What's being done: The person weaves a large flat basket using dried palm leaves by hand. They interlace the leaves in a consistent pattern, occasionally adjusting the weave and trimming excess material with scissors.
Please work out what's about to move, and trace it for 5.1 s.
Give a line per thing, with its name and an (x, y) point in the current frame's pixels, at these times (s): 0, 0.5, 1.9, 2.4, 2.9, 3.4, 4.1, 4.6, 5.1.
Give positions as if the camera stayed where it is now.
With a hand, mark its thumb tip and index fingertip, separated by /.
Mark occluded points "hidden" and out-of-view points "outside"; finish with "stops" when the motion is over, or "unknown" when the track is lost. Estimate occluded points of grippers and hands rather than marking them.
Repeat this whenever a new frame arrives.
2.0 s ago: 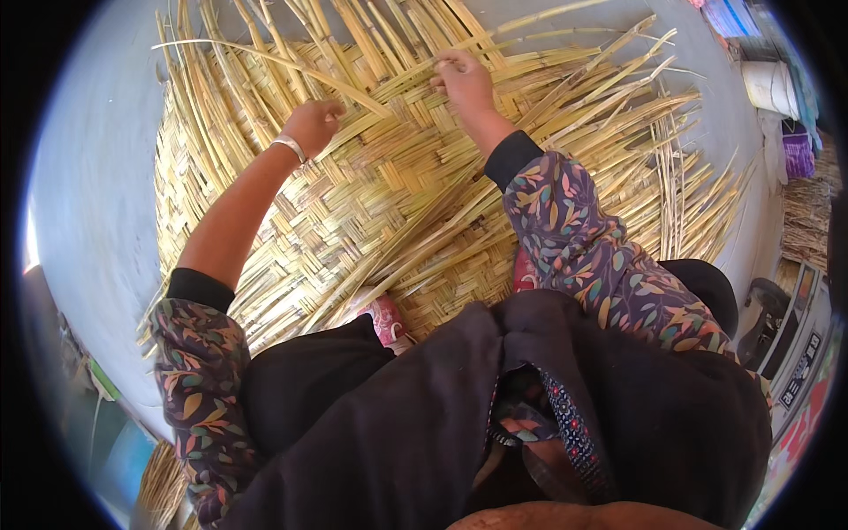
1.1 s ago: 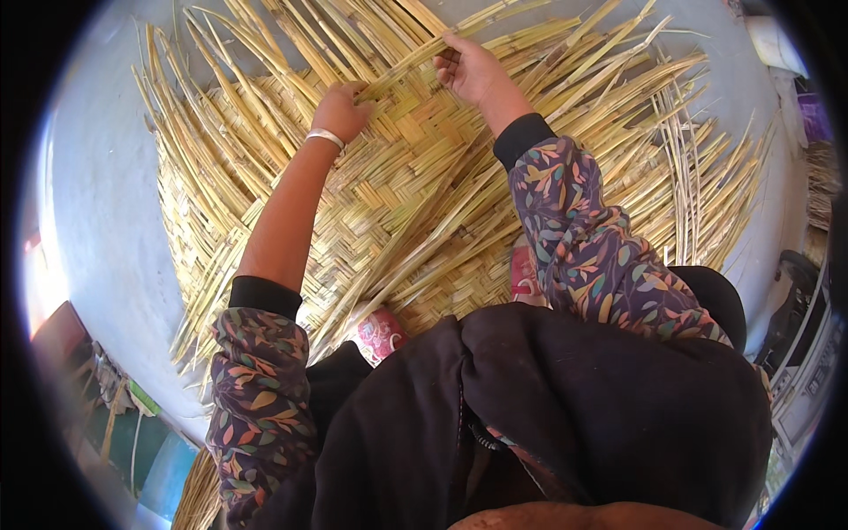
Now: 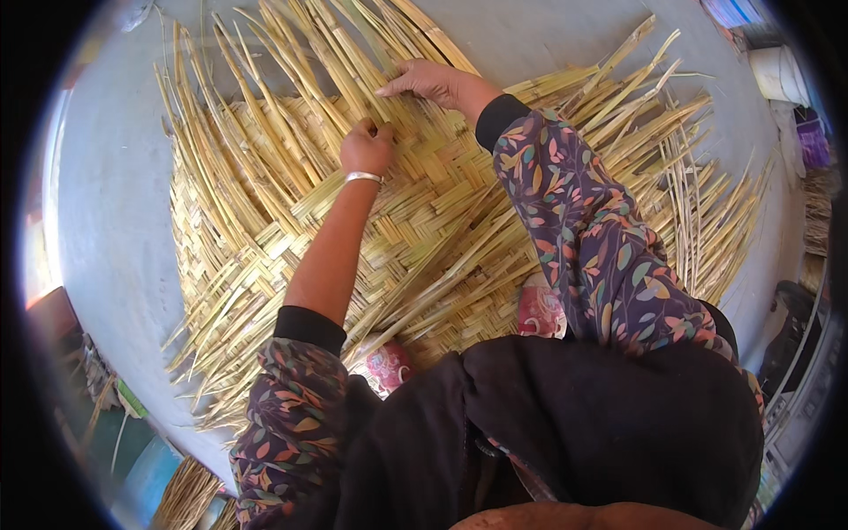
thin yellow-green leaf strip: (355, 87) (433, 88) (468, 85) (462, 66) (410, 65) (460, 63) (481, 68) (504, 70) (510, 66)
left hand: (386, 128)/(377, 131) (392, 129)/(388, 122) (410, 107)/(400, 93) (453, 97)/(438, 98) (433, 97)/(427, 106) (449, 99)/(440, 101) (444, 99)/(440, 89) (445, 136)/(435, 114) (443, 137)/(439, 118)
right hand: (377, 93)/(375, 84) (429, 81)/(429, 77) (484, 80)/(480, 77) (481, 75)/(478, 69) (441, 69)/(442, 62) (451, 60)/(445, 54) (485, 70)/(491, 69) (490, 74)/(484, 69) (497, 75)/(493, 72)

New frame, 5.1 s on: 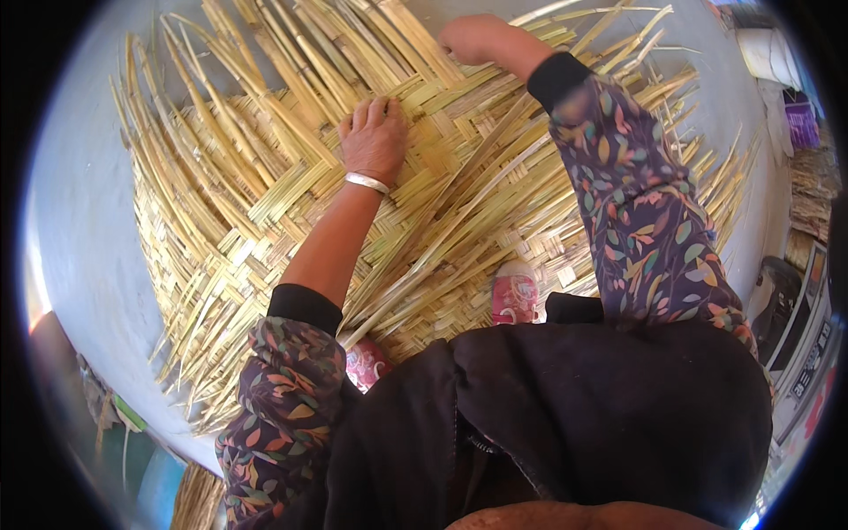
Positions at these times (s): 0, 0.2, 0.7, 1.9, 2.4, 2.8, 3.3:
thin yellow-green leaf strip: (477, 40) (454, 56) (413, 83) stops
long tan leaf strip: hidden hidden hidden hidden (652, 233) (657, 244) (665, 244)
left hand: (402, 121)/(398, 101) (408, 125)/(399, 105) (231, 265)/(202, 238) (286, 267)/(247, 255) (225, 263)/(214, 246) (314, 199)/(311, 171) (297, 235)/(289, 213)
right hand: (461, 50)/(457, 47) (425, 75)/(415, 69) (274, 218)/(251, 207) (466, 118)/(434, 101) (648, 259)/(650, 254) (658, 253)/(656, 254) (665, 253)/(662, 249)

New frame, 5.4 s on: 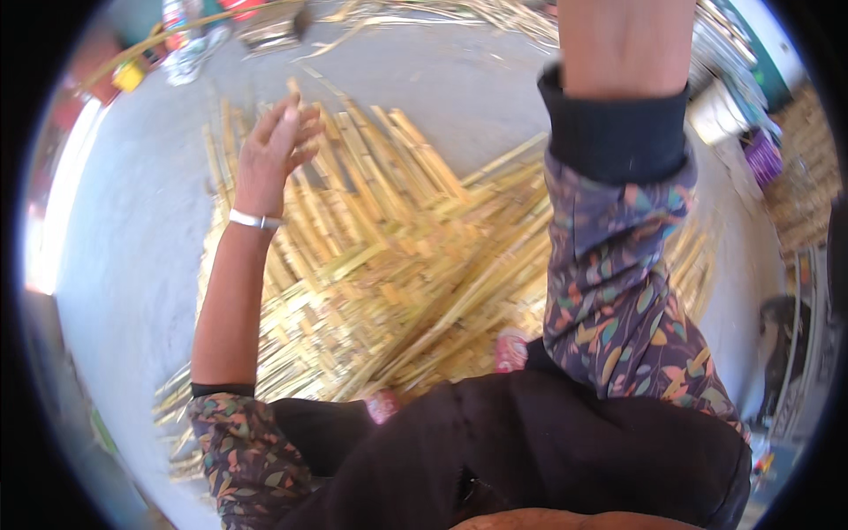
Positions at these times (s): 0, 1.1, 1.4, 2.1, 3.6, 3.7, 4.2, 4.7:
long tan leaf strip: hidden (312, 227) (322, 209) (336, 217) (352, 217) (358, 209) (335, 212) (220, 289)
left hand: (299, 113)/(301, 104) (185, 315)/(183, 338) (280, 271)/(274, 265) (289, 275)/(287, 272) (297, 288)/(294, 295) (291, 289)/(287, 295) (262, 297)/(259, 296) (226, 293)/(228, 293)

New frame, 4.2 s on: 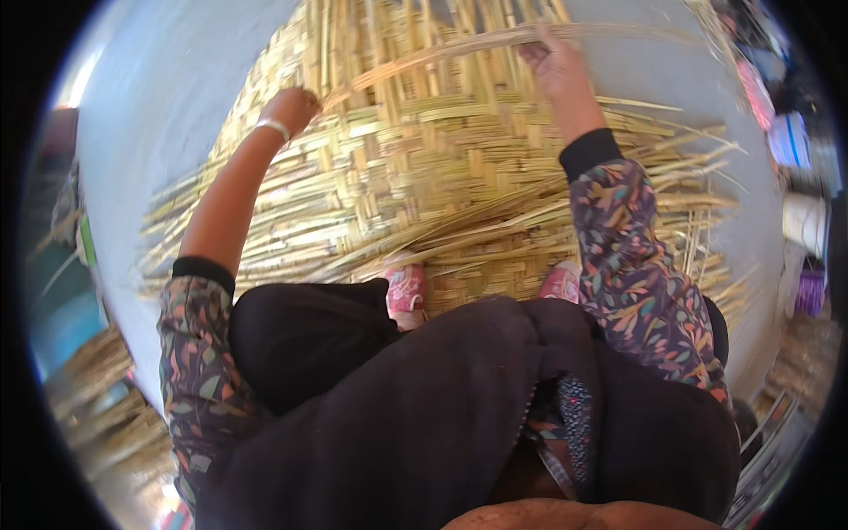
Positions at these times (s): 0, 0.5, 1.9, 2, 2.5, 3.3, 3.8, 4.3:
long tan leaf strip: (457, 48) (265, 88) (289, 90) (288, 92) (284, 89) (306, 60) (322, 55) (356, 25)
left hand: (319, 108)/(314, 106) (272, 93)/(274, 95) (289, 86)/(301, 84) (288, 88)/(299, 86) (290, 67)/(304, 66) (311, 72)/(325, 56) (328, 75)/(340, 54) (322, 74)/(327, 71)
right hand: (535, 27)/(533, 26) (447, 39)/(440, 41) (385, 56)/(398, 32) (380, 56)/(390, 26) (355, 52)/(372, 37) (352, 39)/(360, 31) (360, 24)/(350, 12) outside

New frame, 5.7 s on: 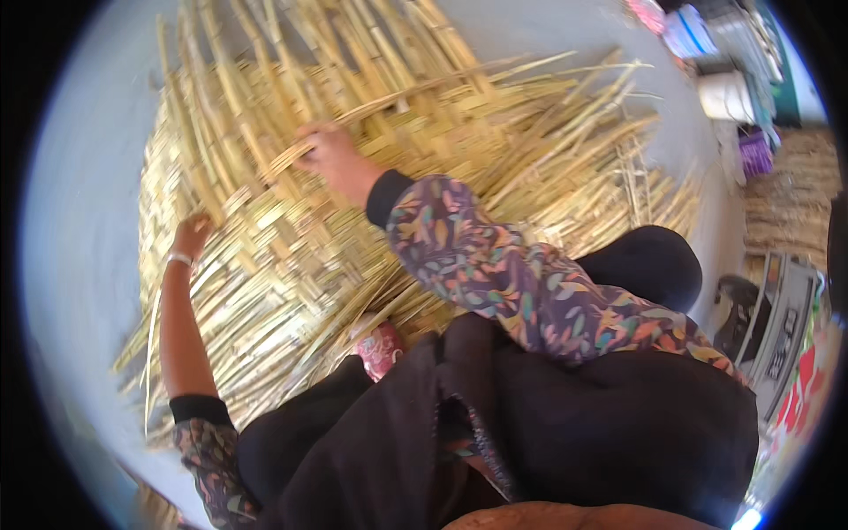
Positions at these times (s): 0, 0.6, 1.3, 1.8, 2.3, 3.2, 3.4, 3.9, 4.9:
long tan leaf strip: (344, 119) (303, 151) (302, 158) (339, 132) (332, 97) (258, 87) (262, 99) (265, 103) (361, 96)
left hand: (206, 232)/(205, 226) (240, 197)/(207, 197) (247, 227)/(239, 197) (289, 191)/(282, 164) (296, 158)/(286, 165) (285, 157)/(278, 163) (287, 156)/(280, 163) (286, 154)/(280, 164) (292, 162)/(287, 163)
right hand: (303, 139)/(297, 134) (301, 149)/(297, 144) (305, 153)/(299, 147) (389, 85)/(379, 88) (350, 81)/(357, 87) (360, 81)/(363, 69) (351, 86)/(351, 78) (330, 93)/(339, 74) (371, 87)/(368, 80)

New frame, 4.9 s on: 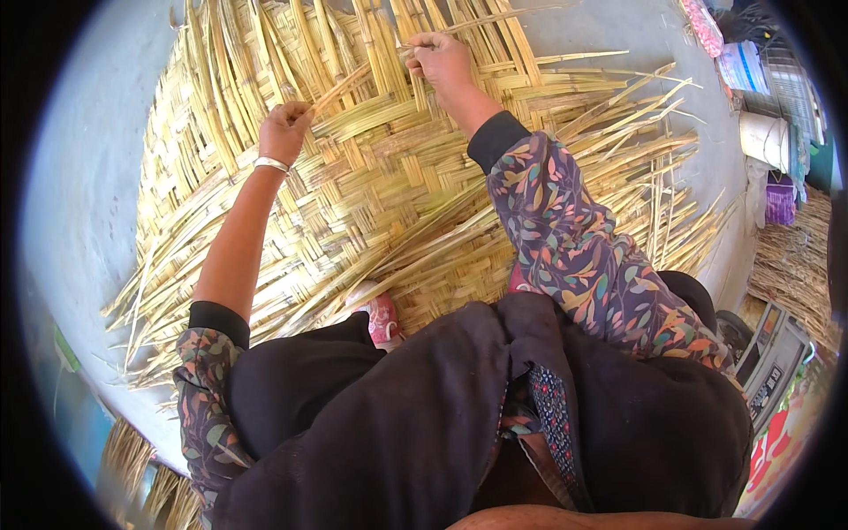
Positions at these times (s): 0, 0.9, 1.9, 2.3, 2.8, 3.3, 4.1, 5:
long tan leaf strip: (398, 53) (449, 63) (451, 68) (454, 68) (451, 71) (454, 66) (426, 79) (436, 74)
left hand: (313, 111)/(307, 112) (311, 135)/(311, 113) (375, 38)/(362, 34) (361, 43)/(349, 44) (368, 59)/(350, 56) (404, 88)/(374, 87) (408, 106)/(390, 104) (421, 105)/(399, 108)
right hand: (410, 45)/(408, 38) (422, 71)/(423, 72) (424, 106)/(412, 93) (424, 115)/(414, 90) (420, 117)/(411, 99) (449, 93)/(442, 88) (393, 33)/(387, 25) (384, 31)/(383, 31)

